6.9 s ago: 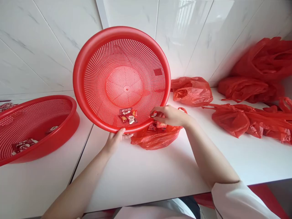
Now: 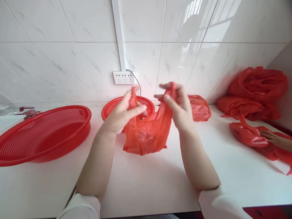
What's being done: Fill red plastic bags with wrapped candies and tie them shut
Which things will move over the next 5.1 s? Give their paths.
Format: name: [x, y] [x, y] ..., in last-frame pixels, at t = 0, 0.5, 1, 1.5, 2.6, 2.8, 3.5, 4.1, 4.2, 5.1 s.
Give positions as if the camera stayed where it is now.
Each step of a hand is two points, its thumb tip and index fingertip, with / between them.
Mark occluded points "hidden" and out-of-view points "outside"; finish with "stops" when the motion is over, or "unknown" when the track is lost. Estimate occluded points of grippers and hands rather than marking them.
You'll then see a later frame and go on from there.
red plastic bag: [147, 131] [140, 134] [141, 128] [149, 133] [158, 141] [157, 144] [174, 147] [268, 136] stops
red bag stuffed with spare bags: [198, 108] [198, 108] [198, 108] [198, 108] [198, 108] [198, 108] [198, 108] [198, 108] [198, 108] [195, 118]
left hand: [146, 108]/[146, 91] [147, 110]/[146, 121] [144, 115]/[149, 115] [142, 115]/[147, 115] [142, 124]/[138, 125] [135, 129]/[130, 132] [137, 145]/[136, 150] [139, 146]/[137, 151] [139, 145]/[137, 151] [139, 148]/[136, 151]
right hand: [165, 95]/[162, 90] [148, 114]/[146, 109] [151, 128]/[151, 128] [154, 113]/[148, 110] [169, 112]/[166, 117] [187, 107]/[181, 119] [181, 144]/[171, 132] [197, 114]/[194, 113] [185, 110]/[183, 104] [186, 107]/[185, 106]

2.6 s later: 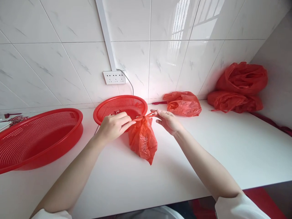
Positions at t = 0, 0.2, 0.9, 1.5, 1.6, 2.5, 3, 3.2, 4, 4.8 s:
red plastic bag: [144, 139] [144, 142] [163, 144] [249, 128] stops
red plastic bag: hidden hidden hidden hidden hidden [174, 112] [150, 127] [136, 143] [129, 139] [142, 145]
red bag stuffed with spare bags: [183, 104] [183, 104] [183, 104] [183, 104] [183, 104] [185, 115] [178, 114] stops
left hand: [132, 123]/[128, 125] [125, 129]/[120, 133] [130, 144]/[130, 150] [132, 145]/[131, 151] [132, 145]/[131, 151] [132, 147]/[130, 151] [138, 148]/[133, 134] [133, 144]/[133, 135] [113, 147]/[106, 144] [134, 163]/[134, 161]
right hand: [157, 110]/[155, 116] [174, 105]/[170, 116] [171, 140]/[162, 130] [187, 110]/[184, 109] [175, 107]/[174, 102] [176, 104]/[175, 103] [160, 108]/[164, 113] [145, 129]/[152, 134] [163, 129]/[156, 134] [155, 138]/[157, 130]

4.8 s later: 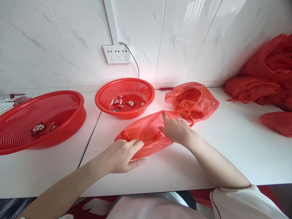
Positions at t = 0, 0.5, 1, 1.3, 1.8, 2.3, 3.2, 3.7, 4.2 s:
red plastic colander: [125, 99] [125, 99] [125, 99] [125, 99] [125, 99] [122, 87] [121, 81] [131, 83] [128, 85]
red plastic bag: [147, 134] [148, 145] [143, 135] [142, 137] [140, 136] [139, 140] stops
dark red candy with white logo: [130, 103] [130, 103] [130, 103] [130, 103] [130, 103] [130, 103] [141, 121] [144, 139] [144, 139]
left hand: [138, 152]/[138, 150] [137, 142]/[144, 146] [127, 138]/[132, 131] [137, 144]/[135, 136] [118, 112]/[124, 117] [125, 123]/[128, 120] [124, 123]/[129, 119] [128, 126]/[133, 119] [127, 125]/[131, 118]
right hand: [162, 127]/[164, 118] [156, 132]/[157, 134] unknown

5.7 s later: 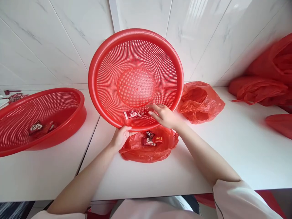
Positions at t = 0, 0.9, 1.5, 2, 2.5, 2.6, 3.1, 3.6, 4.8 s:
red plastic colander: [136, 82] [136, 83] [137, 86] [140, 82] [148, 82] [141, 79] [132, 78] [141, 81] [157, 47]
red and white candy packet: [131, 114] [131, 114] [131, 114] [131, 114] [147, 111] [150, 110] [146, 119] [150, 138] [150, 138]
left hand: [132, 126]/[136, 120] [133, 126]/[137, 120] [134, 126]/[138, 120] [135, 127]/[139, 120] [136, 129]/[139, 120] [133, 127]/[136, 118] [129, 124]/[132, 115] [132, 126]/[135, 118] unknown
right hand: [150, 114]/[146, 107] [150, 118]/[143, 109] [154, 119]/[143, 117] [150, 120]/[141, 112] [149, 109]/[144, 107] [152, 105]/[147, 108] [145, 119]/[141, 117] [143, 130]/[139, 119] [179, 94]/[189, 82]

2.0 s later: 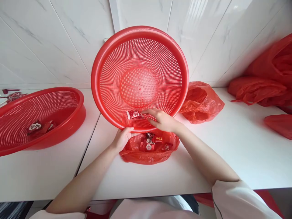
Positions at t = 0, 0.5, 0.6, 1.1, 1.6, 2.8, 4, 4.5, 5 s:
red plastic colander: [39, 120] [39, 120] [39, 120] [39, 120] [39, 120] hidden hidden [125, 95] [125, 95]
red plastic colander: [140, 82] [147, 82] [141, 79] [131, 78] [141, 81] [158, 46] hidden [30, 129] [4, 126]
red and white candy packet: [134, 114] [147, 111] [150, 109] [146, 119] [150, 138] [150, 138] [150, 138] hidden hidden
left hand: [134, 127]/[138, 119] [136, 128]/[139, 120] [133, 127]/[136, 118] [128, 123]/[131, 115] [131, 125]/[135, 117] unknown
right hand: [150, 120]/[141, 112] [149, 109]/[144, 107] [152, 105]/[147, 107] [145, 118]/[141, 117] [143, 129]/[138, 118] [179, 93]/[189, 82] [111, 134]/[110, 118] [78, 131]/[82, 118] [99, 137]/[92, 137]

